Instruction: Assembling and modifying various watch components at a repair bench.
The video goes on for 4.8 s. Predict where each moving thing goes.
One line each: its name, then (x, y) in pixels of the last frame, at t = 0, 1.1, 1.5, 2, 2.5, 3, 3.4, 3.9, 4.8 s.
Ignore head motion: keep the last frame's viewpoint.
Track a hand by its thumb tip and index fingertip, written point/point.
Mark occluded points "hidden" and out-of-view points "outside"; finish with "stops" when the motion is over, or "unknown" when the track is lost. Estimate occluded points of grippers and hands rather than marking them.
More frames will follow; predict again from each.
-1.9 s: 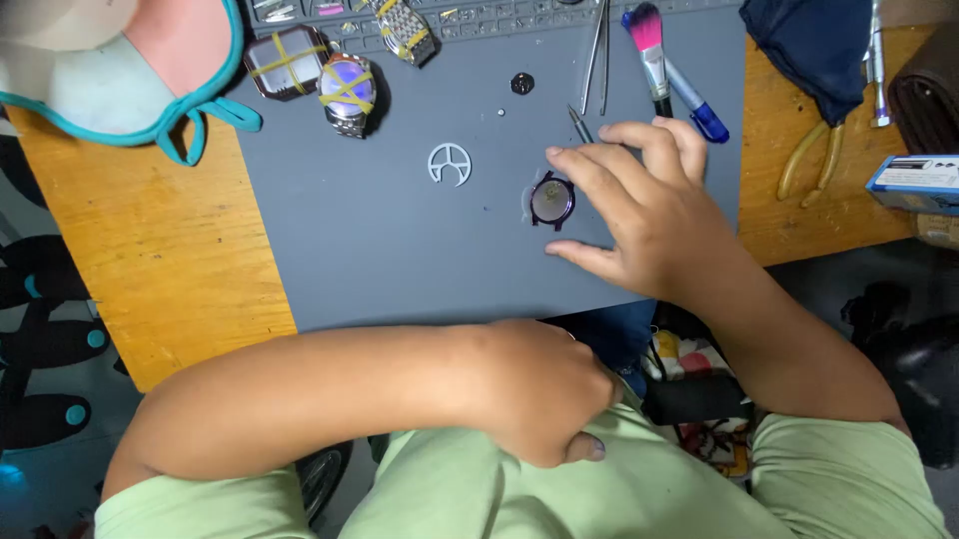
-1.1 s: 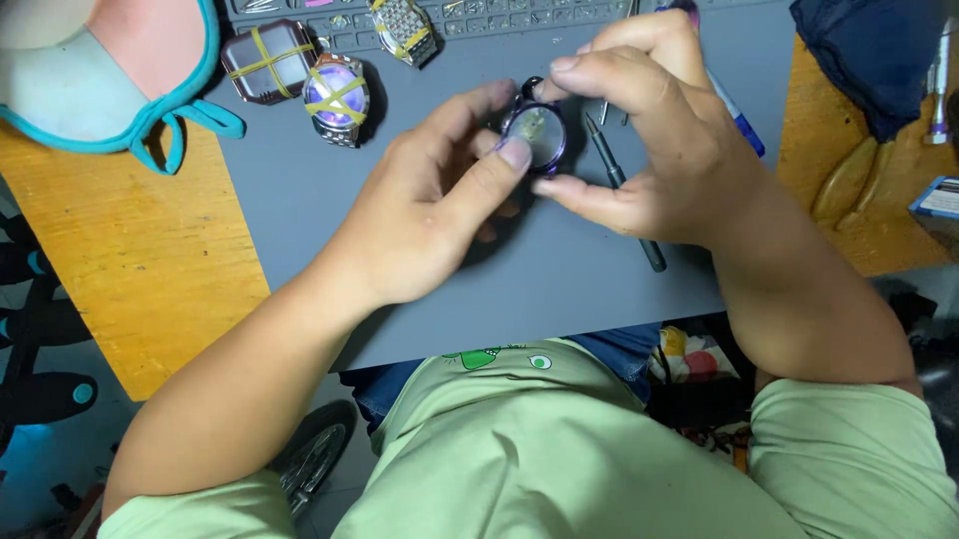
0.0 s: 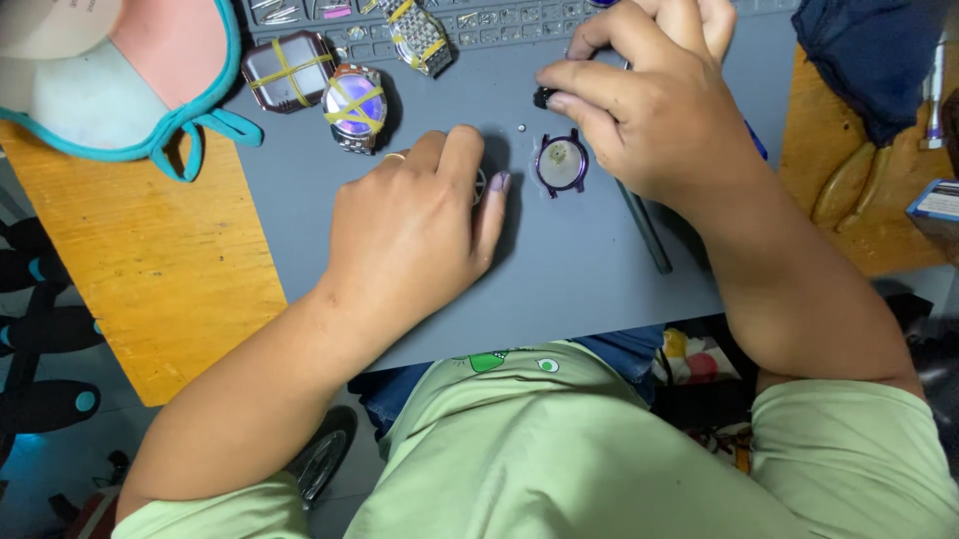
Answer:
small round watch movement: (544, 97) (613, 209) (588, 199) (531, 155) (503, 116) (541, 129) (519, 120) (524, 124) (535, 125)
pink-bristled brush: (700, 39) (700, 39) (703, 106) (653, 76) (619, 99) (650, 90) (698, 66) (660, 111) (675, 122)
left hand: (489, 177)/(458, 154) (556, 187)/(563, 143) (538, 172)/(550, 126) (510, 138)/(499, 102) (511, 135)/(506, 92) (535, 163)/(543, 101) (522, 152)/(522, 96) (522, 146)/(517, 104) (530, 144)/(520, 110)
right hand: (551, 98)/(545, 81) (737, 141)/(756, 98) (701, 133)/(727, 117) (697, 87)/(683, 36) (618, 102)/(640, 75) (712, 81)/(669, 59) (796, 40)/(746, 26) (686, 102)/(692, 76) (695, 121)/(707, 92)

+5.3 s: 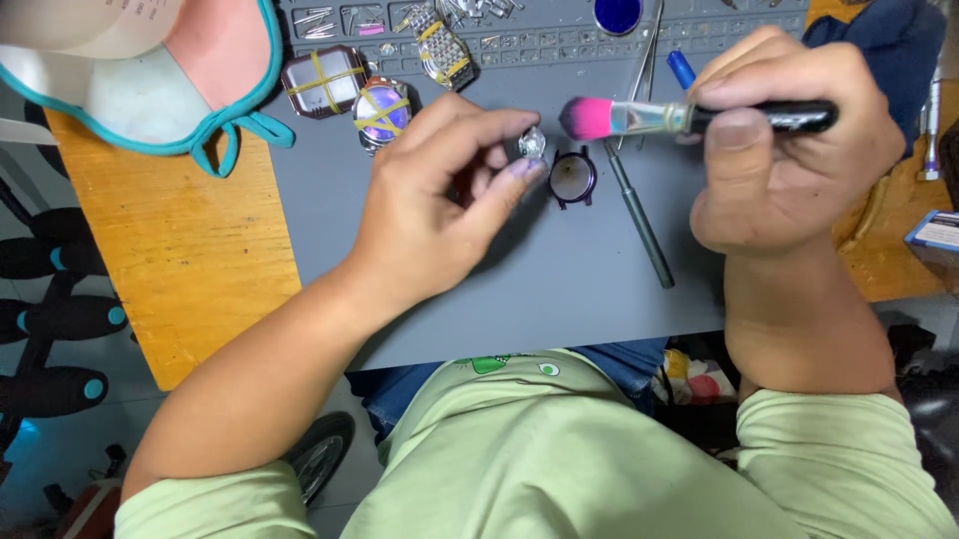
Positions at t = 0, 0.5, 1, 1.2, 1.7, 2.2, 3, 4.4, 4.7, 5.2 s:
small round watch movement: (532, 144) (525, 131) (558, 191) (565, 202) (560, 192) (546, 172) (595, 140) (582, 149) (580, 147) (563, 166)
pink-bristled brush: (689, 118) (635, 176) (688, 80) (677, 80) (643, 77) stops
left hand: (529, 170)/(533, 127) (505, 156)/(540, 121) (551, 225)/(571, 173) (553, 215)/(571, 175) (554, 201)/(567, 166) (533, 185)/(532, 181) (530, 207)/(546, 157) (557, 232)/(530, 128) (559, 238)/(528, 133) (565, 244)/(525, 141)
right hand: (724, 101)/(733, 88) (636, 180)/(656, 155) (673, 83)/(703, 31) (614, 155)/(608, 90) (577, 207)/(589, 134) (564, 185)/(562, 163) (587, 156)/(577, 112) (597, 155)/(604, 136) (597, 152)/(606, 134) (563, 174)/(582, 169)

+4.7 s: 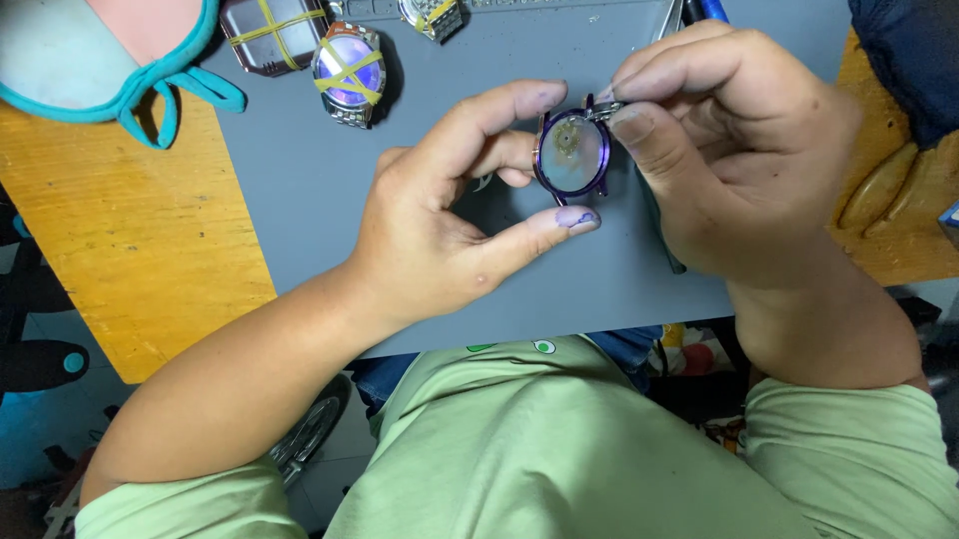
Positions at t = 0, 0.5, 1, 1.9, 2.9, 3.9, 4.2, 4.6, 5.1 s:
small round watch movement: (605, 109) (585, 134) (632, 135) (645, 122) (663, 130) (625, 106) (610, 112) (602, 121) (604, 105)
left hand: (576, 223)/(543, 91) (583, 230)/(541, 102) (583, 230)/(543, 102) (587, 233)/(552, 107) (584, 229)/(550, 110) (580, 216)/(541, 95) (582, 221)/(538, 95) (579, 227)/(540, 102) (584, 229)/(543, 101)
right hand: (627, 117)/(640, 93) (584, 144)/(611, 139) (652, 149)/(687, 113) (683, 137)/(674, 103) (666, 146)/(723, 55) (617, 107)/(644, 81) (611, 122)/(643, 97) (606, 136)/(636, 108) (620, 126)/(651, 85)

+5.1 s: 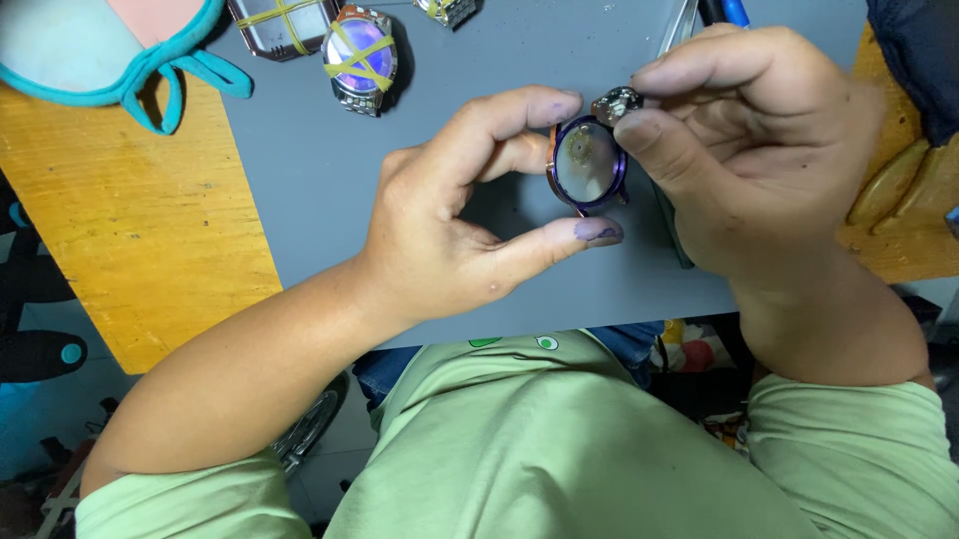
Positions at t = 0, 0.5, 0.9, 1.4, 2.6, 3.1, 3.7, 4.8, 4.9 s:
purple watch case: (587, 163) (586, 166) (588, 170) (591, 179) stops
small round watch movement: (616, 105) (617, 110) (616, 114) (618, 128) (617, 137) (619, 132) (620, 145) (613, 141) (612, 141)
left hand: (593, 232)/(555, 101) (592, 236)/(555, 101) (595, 241)/(555, 105) (594, 245)/(563, 117) (600, 255)/(566, 120) (604, 254)/(575, 120) (604, 253)/(570, 136) (598, 246)/(568, 132) (595, 246)/(569, 131)
right hand: (632, 126)/(666, 85) (635, 129)/(664, 88) (638, 128)/(658, 93) (638, 142)/(663, 101) (633, 150)/(656, 110) (662, 132)/(643, 104) (644, 158)/(663, 119) (632, 159)/(647, 122) (634, 159)/(650, 121)

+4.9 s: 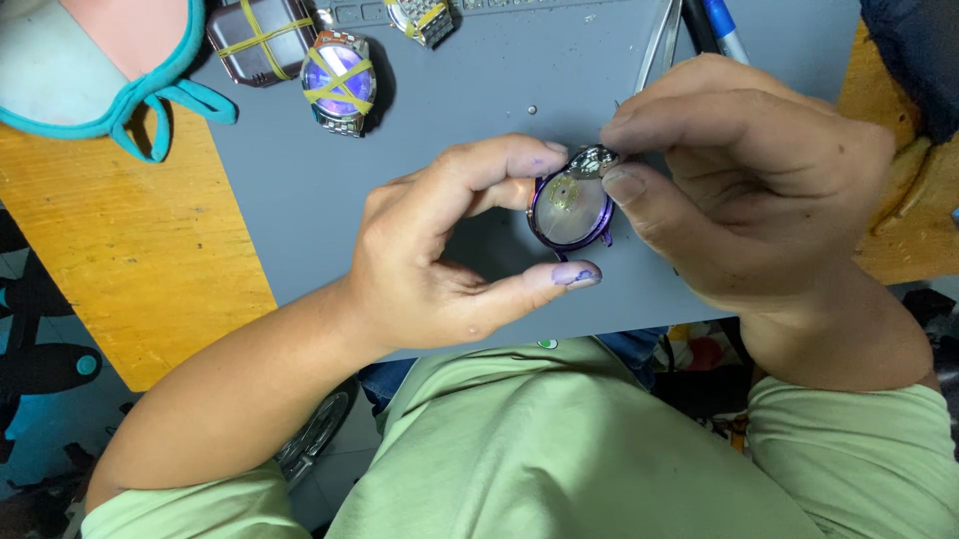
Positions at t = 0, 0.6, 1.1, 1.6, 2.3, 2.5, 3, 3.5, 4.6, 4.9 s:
purple watch case: (571, 207) (571, 204) (568, 202) (567, 202) (557, 188) (555, 188) (555, 189) (555, 185) (560, 198) (560, 199)
small round watch movement: (590, 162) (590, 159) (585, 164) (584, 160) (571, 154) (569, 155) (565, 159) (570, 157) (579, 165) (580, 166)
left hand: (577, 267)/(543, 157) (575, 268)/(541, 156) (575, 263)/(539, 151) (576, 258)/(542, 148) (575, 249)/(523, 132) (571, 249)/(523, 136) (582, 248)/(525, 130) (577, 247)/(525, 127) (578, 257)/(532, 139) (574, 259)/(530, 138)
right hand: (614, 179)/(628, 142) (626, 166)/(627, 135) (629, 161)/(627, 135) (605, 187)/(628, 134) (584, 165)/(600, 156) (578, 164)/(589, 158) (573, 167)/(575, 178) (587, 157)/(593, 162) (588, 180)/(632, 162) (590, 179)/(625, 164)

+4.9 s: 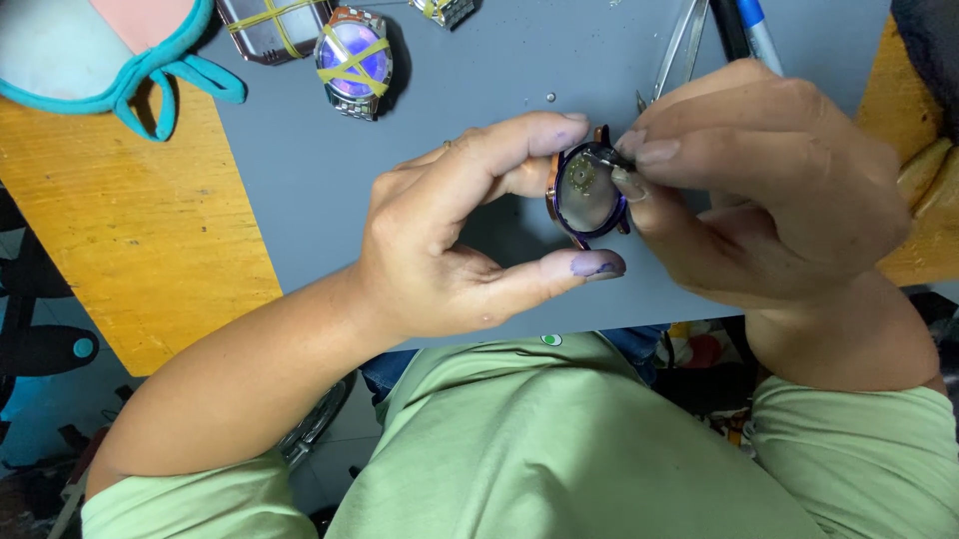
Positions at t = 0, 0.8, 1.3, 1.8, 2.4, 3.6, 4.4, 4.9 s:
small round watch movement: (608, 157) (601, 149) (593, 149) (586, 157) (588, 167) (610, 163) (671, 159) (657, 147)
right hand: (616, 171)/(658, 156) (605, 154)/(641, 144) (593, 151)/(626, 172) (586, 174)/(594, 192) (591, 165)/(614, 187) (624, 171)/(660, 131) (723, 158)/(720, 81) (696, 149)/(695, 74)

